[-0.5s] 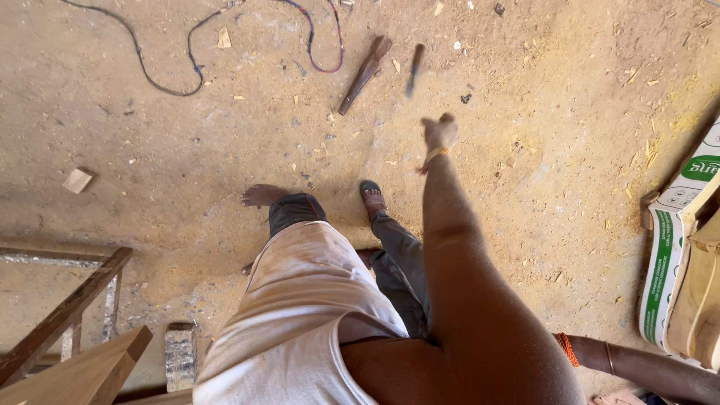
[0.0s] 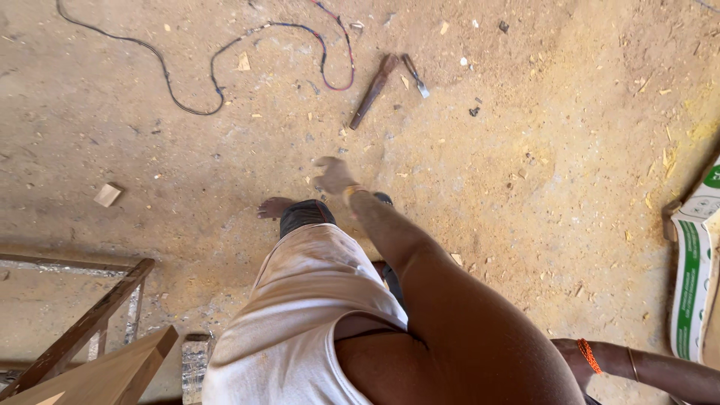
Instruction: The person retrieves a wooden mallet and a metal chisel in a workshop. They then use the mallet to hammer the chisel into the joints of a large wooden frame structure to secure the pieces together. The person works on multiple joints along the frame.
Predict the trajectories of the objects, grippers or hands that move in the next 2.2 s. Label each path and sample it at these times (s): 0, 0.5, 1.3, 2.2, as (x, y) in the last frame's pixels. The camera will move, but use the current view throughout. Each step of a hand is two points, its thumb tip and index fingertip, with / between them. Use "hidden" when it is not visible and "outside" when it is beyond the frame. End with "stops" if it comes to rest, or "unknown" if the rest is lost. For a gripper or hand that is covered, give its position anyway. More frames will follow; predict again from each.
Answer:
right hand: (317, 180)/(315, 167) (156, 359)/(80, 343) outside outside

